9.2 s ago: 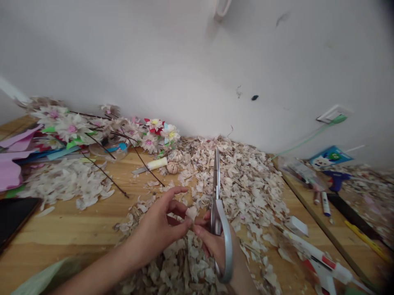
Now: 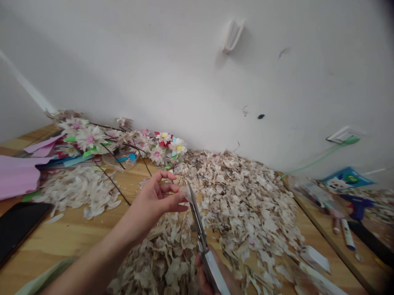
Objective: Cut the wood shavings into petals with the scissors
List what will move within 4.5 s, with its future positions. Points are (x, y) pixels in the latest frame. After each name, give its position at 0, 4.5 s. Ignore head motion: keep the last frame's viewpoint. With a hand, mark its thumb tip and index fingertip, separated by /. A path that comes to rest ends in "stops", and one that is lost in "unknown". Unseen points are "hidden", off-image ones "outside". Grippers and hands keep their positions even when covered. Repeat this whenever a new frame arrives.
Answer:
silver scissors with gray-white handles: (203, 243) (294, 289)
left hand: (189, 191)/(175, 179) outside/(141, 253)
right hand: (202, 241)/(190, 266) outside

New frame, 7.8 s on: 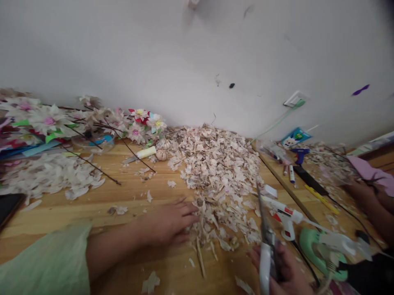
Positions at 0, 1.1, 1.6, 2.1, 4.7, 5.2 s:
silver scissors with gray-white handles: hidden (246, 207) (327, 219) (313, 218) hidden (248, 160)
heap of wood shaving scraps: (220, 221) (220, 233) (247, 246) (276, 260) (282, 253) (282, 253)
left hand: (194, 242)/(202, 224) (212, 278)/(219, 212) unknown

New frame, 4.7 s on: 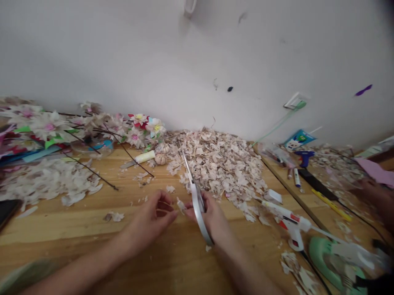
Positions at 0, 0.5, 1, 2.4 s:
silver scissors with gray-white handles: hidden (250, 164) (244, 163) (192, 190)
left hand: (178, 211)/(172, 207) (165, 202)/(164, 196) (164, 199)/(161, 194) (172, 202)/(163, 188)

